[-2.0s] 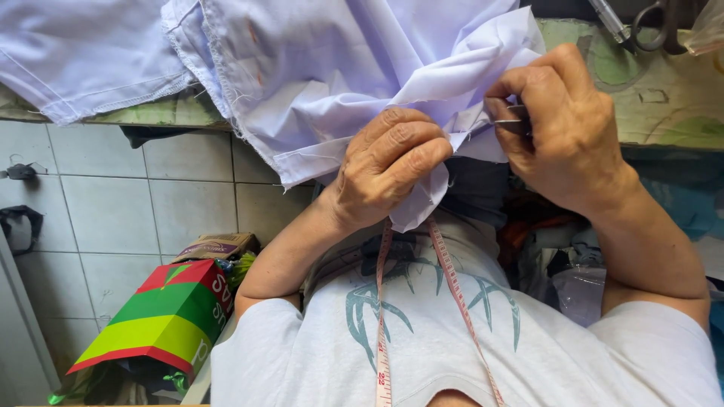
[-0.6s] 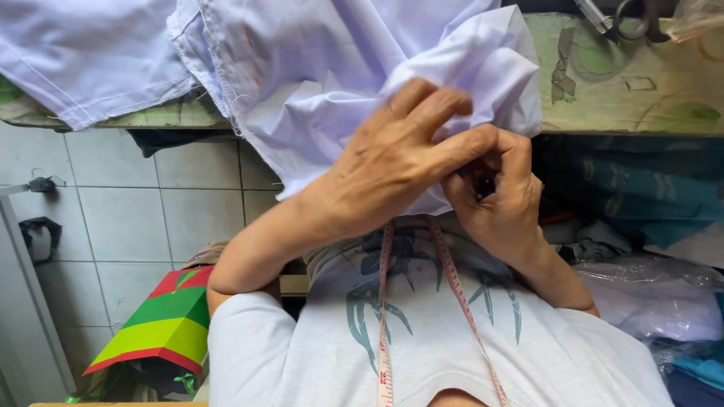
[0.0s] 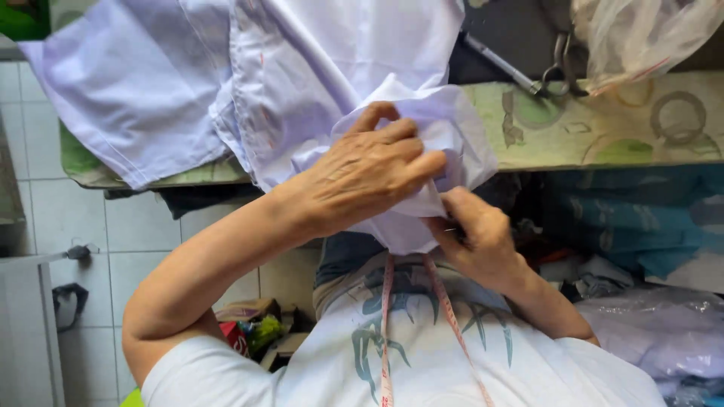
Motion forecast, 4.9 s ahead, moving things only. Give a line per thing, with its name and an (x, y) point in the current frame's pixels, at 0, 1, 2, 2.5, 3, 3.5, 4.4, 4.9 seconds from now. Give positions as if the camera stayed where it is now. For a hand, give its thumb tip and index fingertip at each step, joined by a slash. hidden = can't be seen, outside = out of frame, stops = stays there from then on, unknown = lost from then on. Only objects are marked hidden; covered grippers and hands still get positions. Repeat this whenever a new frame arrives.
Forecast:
pale lavender-white shirt: (339, 96) (324, 110) (318, 118) (320, 120) stops
small dark metal thread snips: (452, 226) (577, 103) (421, 124) (422, 126) (429, 126) (414, 131) stops
left hand: (422, 168)/(422, 168) (417, 124)/(406, 126) (402, 124)/(402, 121) (404, 125)/(404, 123) (402, 124)/(400, 124) (397, 124)/(394, 130) stops
right hand: (431, 217)/(433, 211) (537, 106)/(552, 89) (420, 123)/(418, 117) (424, 123)/(420, 117) (416, 131)/(419, 121) (417, 134)/(417, 126) (424, 133)/(420, 124) (424, 131)/(428, 131)

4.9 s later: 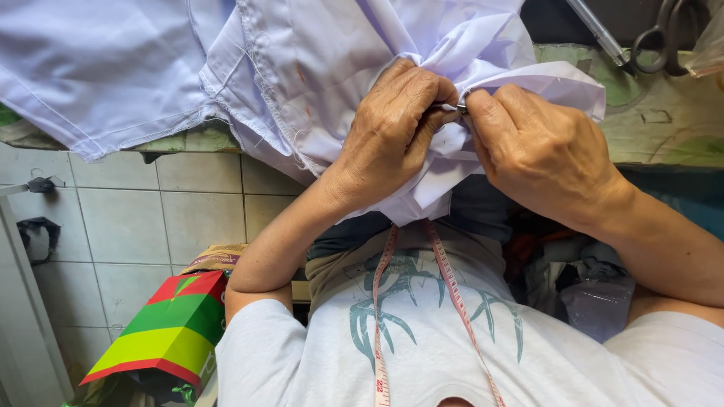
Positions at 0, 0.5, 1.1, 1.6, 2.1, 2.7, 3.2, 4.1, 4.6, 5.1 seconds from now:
pale lavender-white shirt: (345, 79) (349, 75) (402, 90) (393, 113) (393, 99) (393, 91) (363, 96) (349, 121) (356, 110) (368, 102)
small dark metal thread snips: (464, 110) (539, 113) (657, 87) (721, 168) outside (711, 127) outside (433, 158) (467, 75) (506, 25)
left hand: (449, 100)/(443, 110) (463, 100)/(453, 108) (416, 96)/(414, 51) (330, 45)/(346, 80) (353, 94)/(362, 102) outside/(282, 8) (320, 1)/outside (361, 62)/(343, 9) (357, 71)/(355, 19) (370, 61)/(373, 49)
right hand: (476, 105)/(481, 106) (492, 99)/(507, 99) (587, 60)/(612, 68) (656, 135)/(680, 138) outside (665, 93)/(720, 81) (457, 10)/outside (353, 176)/(420, 75) (426, 89)/(419, 72) (464, 55)/(456, 47)

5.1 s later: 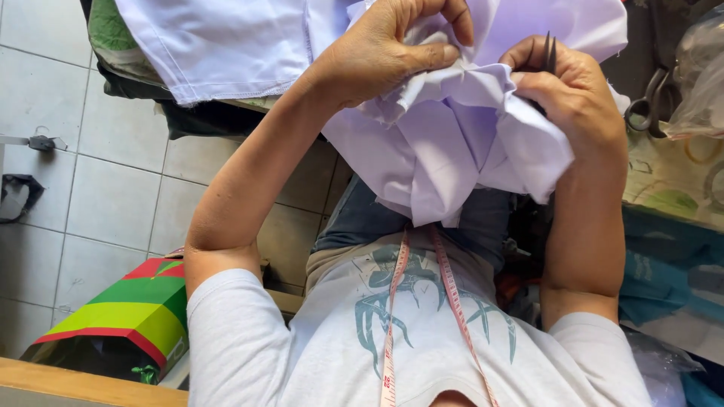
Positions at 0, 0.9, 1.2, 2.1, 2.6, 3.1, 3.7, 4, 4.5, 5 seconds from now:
pale lavender-white shirt: (436, 96) (444, 91) (433, 93) (402, 97) (400, 89) (399, 83) (406, 94) (401, 92) stops
small dark metal thread snips: (549, 62) (607, 78) (546, 122) (517, 92) (604, 66) (542, 81) (493, 120) (469, 113) (459, 109) (456, 110)
left hand: (456, 58)/(465, 46) (429, 65)/(392, 25) (426, 25)/outside unknown
right hand: (513, 79)/(507, 72) (600, 135)/(572, 120) (511, 117)/(507, 101) (484, 89)/(481, 80) (555, 33)/(551, 43) (507, 54)/(507, 45) (457, 121)/(465, 107) (452, 109)/(458, 105) (449, 109)/(453, 101) (445, 110)/(448, 104)

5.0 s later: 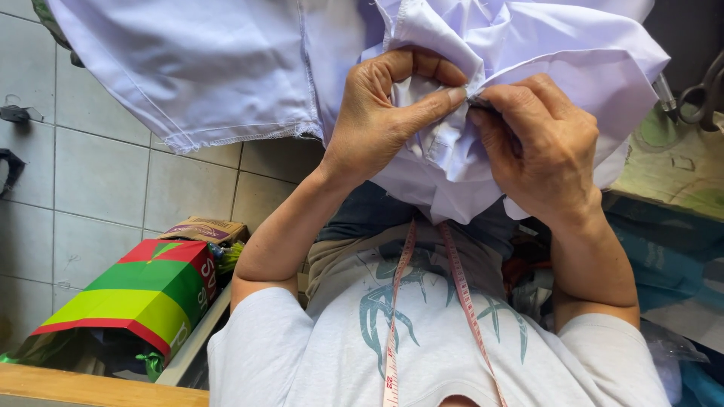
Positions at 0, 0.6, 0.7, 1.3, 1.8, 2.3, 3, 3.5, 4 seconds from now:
pale lavender-white shirt: (424, 86) (421, 86) (418, 88) (440, 94) (456, 98) (398, 74) (465, 74) (438, 76) (436, 74)
small dark metal thread snips: (489, 106) (523, 131) (513, 131) (546, 143) (482, 206) (527, 113) (554, 174) (536, 137) (512, 125)
left hand: (463, 94)/(460, 83) (457, 94)/(453, 87) (460, 94)/(455, 90) (494, 101)/(478, 88) (457, 58)/(436, 55) (472, 151)/(474, 112) (462, 109)/(473, 106) (449, 137)/(449, 142) (447, 136)/(445, 142)
right hand: (476, 105)/(480, 98) (449, 133)/(492, 97) (453, 113)/(480, 100) (509, 126)/(518, 125) (444, 206)/(448, 206) (460, 163)/(446, 34) (544, 178)/(551, 157) (474, 119)/(488, 117) (474, 110)/(488, 111)

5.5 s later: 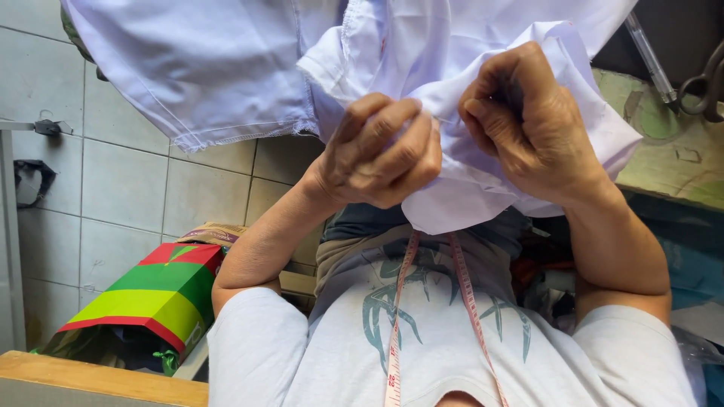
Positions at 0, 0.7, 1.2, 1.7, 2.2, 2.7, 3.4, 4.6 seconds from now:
pale lavender-white shirt: (419, 74) (415, 80) (411, 88) (420, 85) (422, 85) (408, 70) (402, 72) (389, 60)
small dark metal thread snips: (511, 96) (550, 137) (459, 162) (462, 139) (465, 116) (468, 92) (480, 69) (448, 84)
left hand: (422, 128)/(430, 140) (433, 153)/(434, 162) (436, 154)/(434, 165) (405, 135)/(416, 151) (440, 121)/(414, 62) (428, 89)/(405, 50) (434, 98)/(409, 47) (419, 70)/(409, 34)
right hand: (475, 98)/(491, 96) (487, 153)/(493, 151) (448, 145)/(463, 153) (452, 234)/(491, 153) outside (459, 68)/(452, 49) (475, 47)/(466, 51) (449, 81)/(451, 73)

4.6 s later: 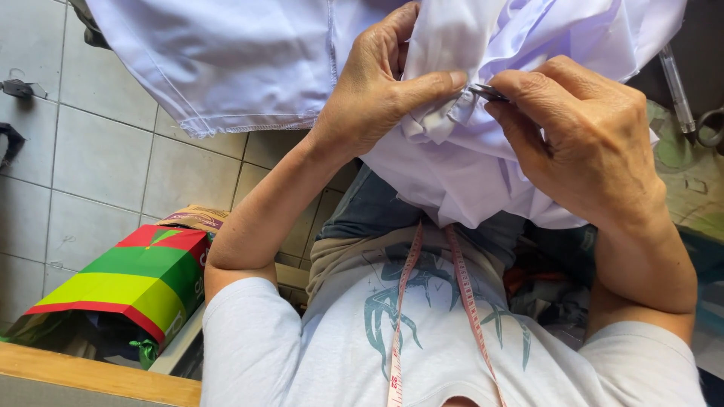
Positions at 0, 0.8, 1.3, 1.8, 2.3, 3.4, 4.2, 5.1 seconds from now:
small dark metal thread snips: (491, 94) (487, 97) (485, 97) (479, 109) (492, 107) (486, 113) (480, 112) (489, 109)
left hand: (468, 76)/(461, 37) (473, 81)/(467, 38) (472, 80)/(468, 39) (471, 91)/(450, 61) (468, 86)/(452, 60) (467, 99)/(463, 39) (470, 96)/(461, 39) (469, 92)/(458, 35)
right hand: (492, 91)/(497, 83) (495, 92)/(491, 86) (492, 91)/(490, 81) (503, 99)/(486, 96) (477, 105)/(489, 92) (488, 111)/(491, 102) (482, 111)/(488, 102) (489, 111)/(492, 96)

